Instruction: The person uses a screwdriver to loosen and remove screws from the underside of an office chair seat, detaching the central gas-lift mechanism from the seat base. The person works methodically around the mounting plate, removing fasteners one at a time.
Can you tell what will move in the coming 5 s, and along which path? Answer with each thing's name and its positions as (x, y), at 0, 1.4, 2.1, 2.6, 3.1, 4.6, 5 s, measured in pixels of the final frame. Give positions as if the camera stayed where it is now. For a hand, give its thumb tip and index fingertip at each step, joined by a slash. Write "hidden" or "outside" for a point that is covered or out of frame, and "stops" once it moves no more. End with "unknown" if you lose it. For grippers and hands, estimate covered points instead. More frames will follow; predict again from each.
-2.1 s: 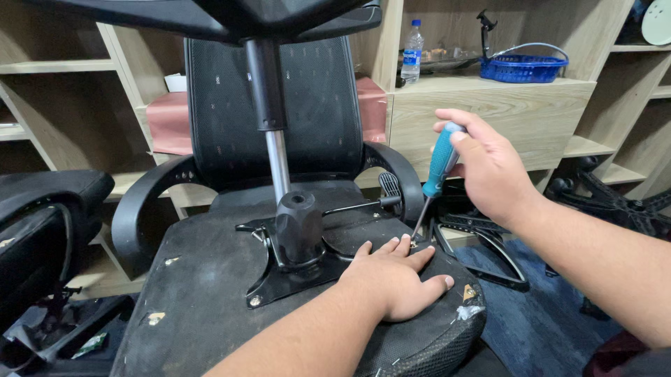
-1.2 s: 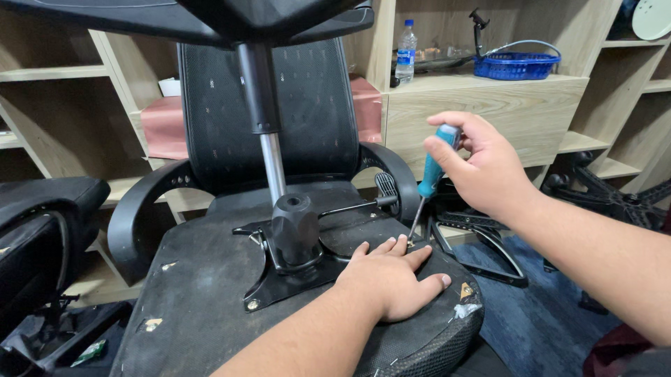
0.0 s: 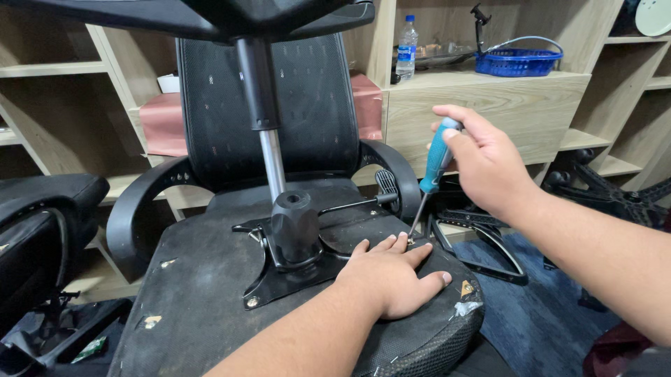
right hand: (446, 135)/(435, 114) (438, 135)/(428, 115) (432, 137)/(426, 108) (428, 136)/(422, 113) (430, 140)/(431, 111) (424, 140)/(437, 115) (422, 138)/(430, 117)

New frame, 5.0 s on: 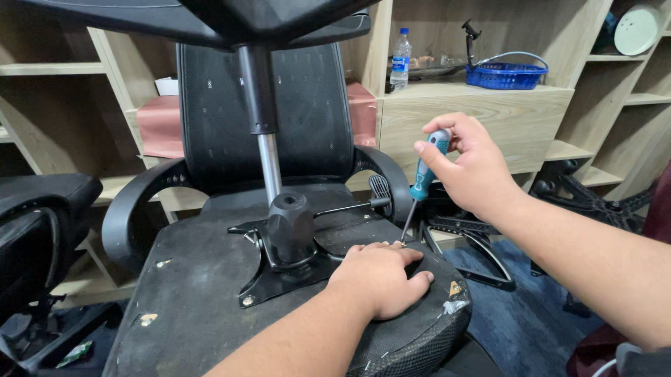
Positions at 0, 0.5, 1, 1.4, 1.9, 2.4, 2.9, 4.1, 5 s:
right hand: (419, 147)/(427, 127) (416, 160)/(425, 133) (428, 151)/(434, 142) (425, 150)/(424, 133) (426, 151)/(424, 141) (425, 151)/(424, 141) (426, 154)/(421, 136) (439, 148)/(429, 124) (422, 149)/(407, 130)

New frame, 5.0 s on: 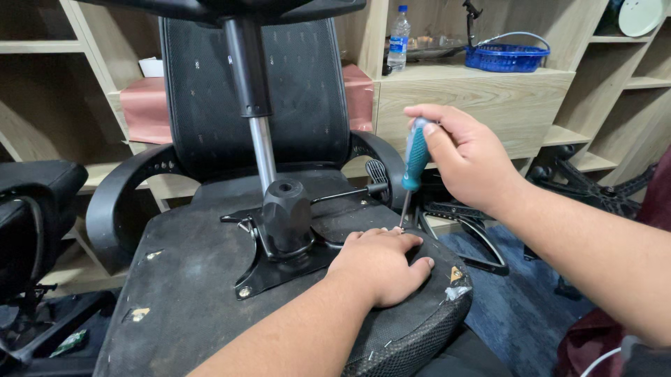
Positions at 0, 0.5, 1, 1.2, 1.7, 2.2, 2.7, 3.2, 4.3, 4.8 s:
teal-handled screwdriver: (413, 173) (417, 170) (417, 169) (417, 169) (417, 169) (420, 169) (422, 170) (422, 170) (408, 172) (398, 173)
right hand: (422, 132)/(406, 112) (420, 133)/(412, 111) (419, 133)/(411, 111) (414, 136)/(413, 111) (414, 136)/(412, 113) (420, 128)/(415, 118) (431, 126)/(418, 108) (431, 125)/(416, 113) (404, 134)/(406, 129) (378, 139)/(402, 134)

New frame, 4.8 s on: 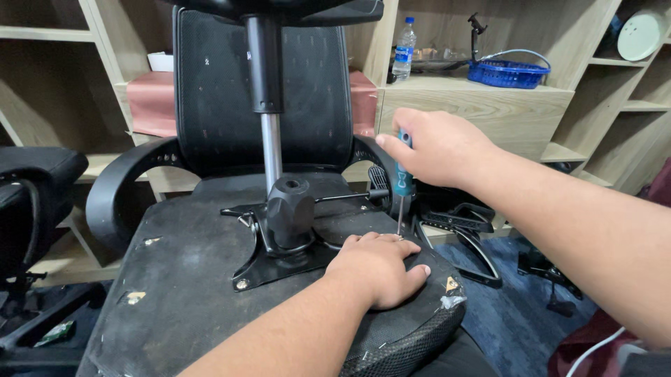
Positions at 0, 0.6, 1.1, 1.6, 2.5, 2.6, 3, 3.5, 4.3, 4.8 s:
teal-handled screwdriver: (403, 178) (408, 176) (422, 182) (409, 185) (416, 173) (419, 175) (418, 176) (419, 177) (417, 176) (413, 186)
left hand: (426, 271)/(415, 248) (417, 268)/(401, 252) (432, 138)/(419, 115) (435, 137)/(423, 119) (403, 241)/(388, 209) (402, 249)/(385, 213) (404, 254)/(394, 231) (399, 261)/(398, 247) (439, 237)/(433, 231) (327, 118)/(308, 76)
right hand: (385, 143)/(408, 140) (394, 137)/(415, 138) (421, 134)/(425, 143) (414, 160)/(412, 162) (425, 142)/(413, 116) (419, 143)/(414, 122) (421, 143)/(412, 118) (418, 140)/(414, 124) (403, 161)/(416, 119) (405, 155)/(412, 130)

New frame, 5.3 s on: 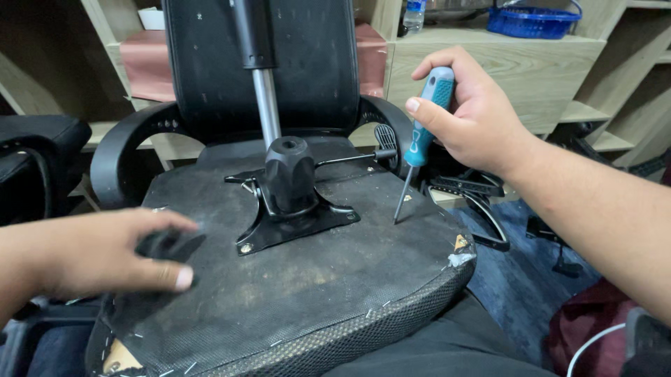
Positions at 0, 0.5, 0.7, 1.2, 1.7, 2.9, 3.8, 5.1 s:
teal-handled screwdriver: (419, 143) (407, 146) (407, 146) (407, 144) (407, 145) (399, 147) (168, 206) (156, 207)
small metal screw: (247, 187) (247, 187) (247, 187) (247, 187) (246, 187) hidden (45, 338) (46, 357)
left hand: (186, 280)/(180, 235) (135, 349)/(143, 260) (142, 301)/(145, 242) (221, 238)/(220, 207) (248, 193)/(237, 179) (125, 278)/(114, 266) (51, 344)/(66, 335) (75, 355)/(90, 348)
right hand: (411, 109)/(419, 80) (399, 113)/(403, 81) (400, 108)/(406, 78) (401, 107)/(408, 72) (397, 112)/(403, 78) (392, 116)/(403, 70) (167, 155)/(182, 115) (154, 155)/(163, 115)

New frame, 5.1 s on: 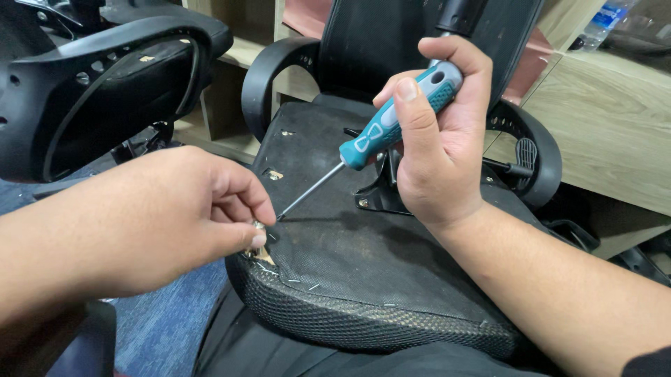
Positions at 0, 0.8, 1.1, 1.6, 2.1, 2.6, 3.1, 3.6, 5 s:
teal-handled screwdriver: (371, 140) (371, 142) (368, 141) (367, 108) (341, 116) (351, 116) (345, 112) (345, 112) (330, 112)
small metal screw: (258, 229) (247, 236) (250, 240) (247, 241) stops
left hand: (266, 238)/(267, 237) (243, 245)/(245, 242) (245, 250)/(247, 246) (249, 258)/(239, 253) (247, 257)/(238, 252) (246, 257)/(236, 253) (246, 256)/(237, 251) (246, 256)/(235, 252) (239, 255)/(230, 250)
right hand: (407, 93)/(427, 58) (407, 96)/(422, 65) (404, 92)/(424, 58) (423, 42)/(438, 13) (382, 43)/(394, 5) (390, 43)/(402, 10) (389, 36)/(401, 2) (385, 36)/(397, 3) (377, 38)/(363, 64)

